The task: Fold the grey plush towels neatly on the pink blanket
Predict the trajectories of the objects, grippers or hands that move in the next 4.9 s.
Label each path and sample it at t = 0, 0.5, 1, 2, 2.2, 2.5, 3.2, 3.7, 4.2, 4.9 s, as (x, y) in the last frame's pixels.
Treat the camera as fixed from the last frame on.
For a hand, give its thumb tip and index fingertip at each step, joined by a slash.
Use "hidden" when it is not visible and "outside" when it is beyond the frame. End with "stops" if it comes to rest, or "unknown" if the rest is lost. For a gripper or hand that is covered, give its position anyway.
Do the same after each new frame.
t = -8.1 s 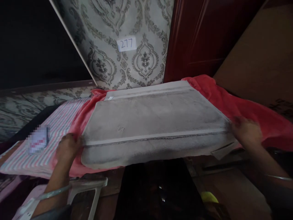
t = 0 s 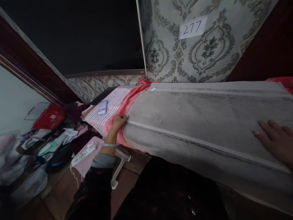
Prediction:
grey plush towel: (197, 118) (196, 117) (195, 116) (198, 111) (198, 111) (198, 111) (196, 110) (194, 115) stops
left hand: (128, 116)/(125, 121) (126, 118)/(124, 122) (126, 118)/(125, 122) (181, 130)/(182, 125) (186, 132)/(187, 125) (185, 132)/(186, 125) (185, 131)/(184, 126) (147, 118)/(142, 112) (181, 113)/(180, 105) (141, 99)/(138, 96)

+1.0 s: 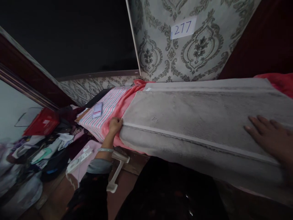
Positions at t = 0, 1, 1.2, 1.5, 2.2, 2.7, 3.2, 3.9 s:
left hand: (122, 120)/(121, 124) (177, 130)/(178, 124) (182, 131)/(183, 124) (181, 131)/(182, 124) (181, 131)/(180, 125) (143, 119)/(138, 113) (176, 113)/(175, 104) (137, 100)/(134, 98)
right hand: (248, 127)/(250, 117) (244, 148)/(237, 139) (259, 150)/(252, 139) outside/(285, 144) outside (279, 145)/(283, 134) (212, 116)/(213, 106) (281, 116)/(283, 113)

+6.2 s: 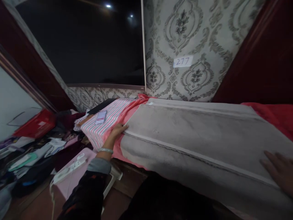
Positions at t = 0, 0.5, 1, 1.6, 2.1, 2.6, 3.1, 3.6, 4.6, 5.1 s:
grey plush towel: (189, 133) (192, 130) (198, 131) (194, 132) (202, 132) (206, 135) (210, 137) (206, 137) stops
left hand: (129, 126)/(124, 129) (135, 113)/(133, 114) (189, 145)/(194, 144) (182, 148)/(191, 140) (198, 148)/(209, 142) (202, 152)/(208, 144) (208, 152)/(216, 149) (208, 155)/(216, 154) (184, 134)/(186, 126) (183, 135)/(188, 127)

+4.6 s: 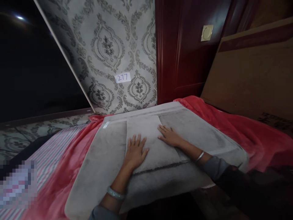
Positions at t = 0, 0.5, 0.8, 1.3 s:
right hand: (157, 136)/(156, 128) (151, 128)/(150, 122) (147, 127)/(144, 121) (145, 122)/(143, 118)

